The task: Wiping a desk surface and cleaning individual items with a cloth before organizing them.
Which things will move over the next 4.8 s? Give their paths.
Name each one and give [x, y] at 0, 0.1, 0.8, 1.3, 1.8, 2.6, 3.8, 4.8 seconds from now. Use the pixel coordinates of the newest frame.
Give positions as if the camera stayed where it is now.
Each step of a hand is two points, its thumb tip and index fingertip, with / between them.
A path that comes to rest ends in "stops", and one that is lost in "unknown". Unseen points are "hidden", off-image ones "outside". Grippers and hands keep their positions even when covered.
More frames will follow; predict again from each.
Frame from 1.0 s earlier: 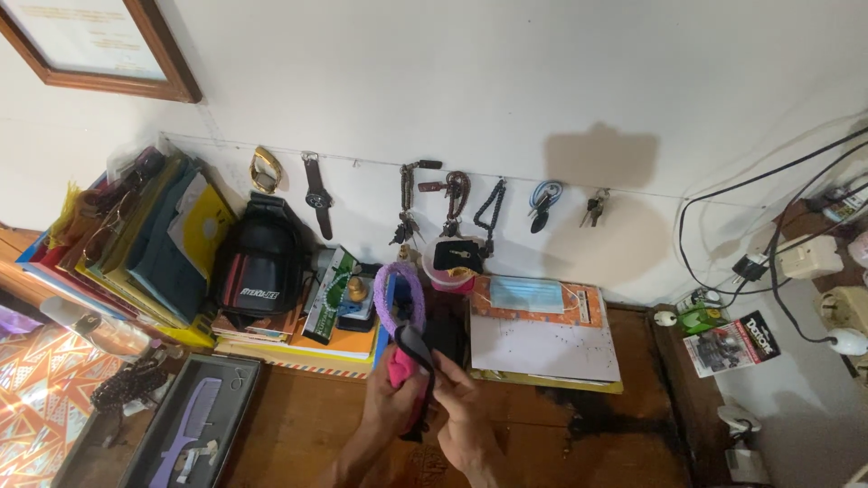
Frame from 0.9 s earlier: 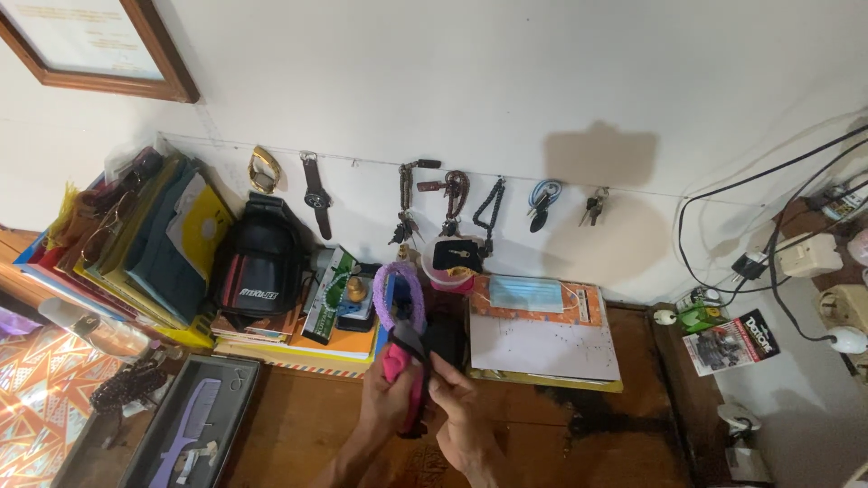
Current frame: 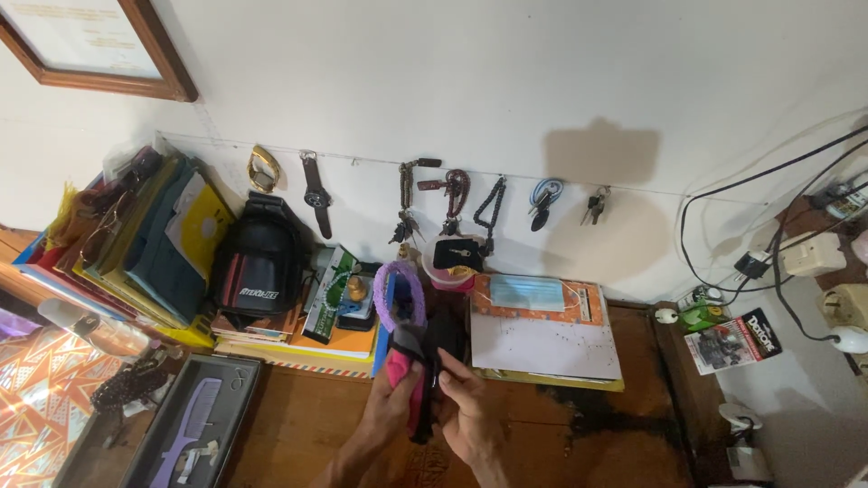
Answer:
pink and grey cloth: [404, 366] [412, 367] [403, 353] [401, 354] [404, 361] [397, 362] [407, 359] [383, 383]
black strap wristwatch: [429, 388] [428, 387] [426, 385] [427, 381] [424, 390] [421, 371] [428, 385] [457, 281]
left hand: [419, 367]/[420, 355] [428, 377]/[423, 350] [420, 359]/[416, 346] [414, 359]/[416, 347] [419, 370]/[415, 344] [409, 368]/[416, 364] [420, 370]/[423, 358] [380, 368]/[387, 377]
right hand: [442, 374]/[434, 352] [443, 370]/[433, 347] [437, 374]/[425, 351] [439, 372]/[428, 347] [435, 375]/[425, 349] [433, 376]/[423, 349] [440, 364]/[434, 339] [462, 298]/[465, 271]

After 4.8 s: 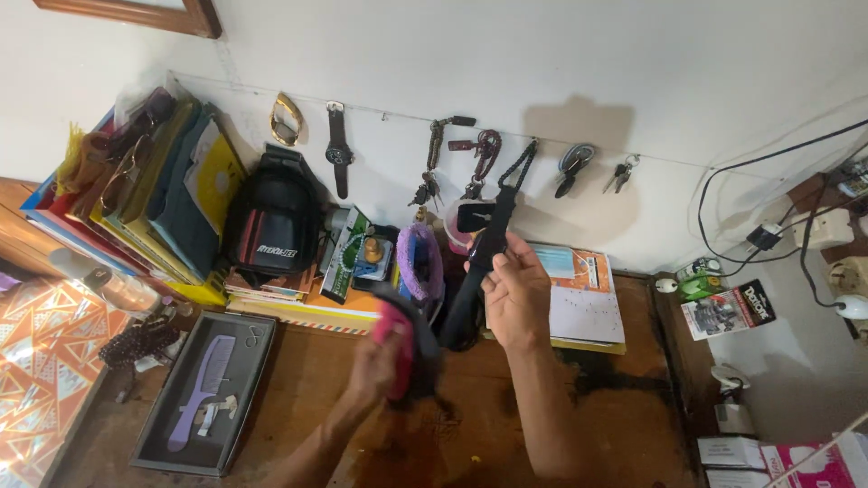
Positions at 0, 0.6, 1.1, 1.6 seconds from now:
pink and grey cloth: [404, 342] [388, 266] [334, 292] [319, 388]
black strap wristwatch: [491, 241] [417, 320] [414, 317] [416, 217]
left hand: [400, 327]/[405, 336] [407, 273]/[411, 267] [342, 277]/[343, 272] [339, 338]/[329, 315]
right hand: [496, 258]/[499, 232] [426, 309]/[423, 278] [429, 318]/[416, 296] [433, 231]/[424, 206]

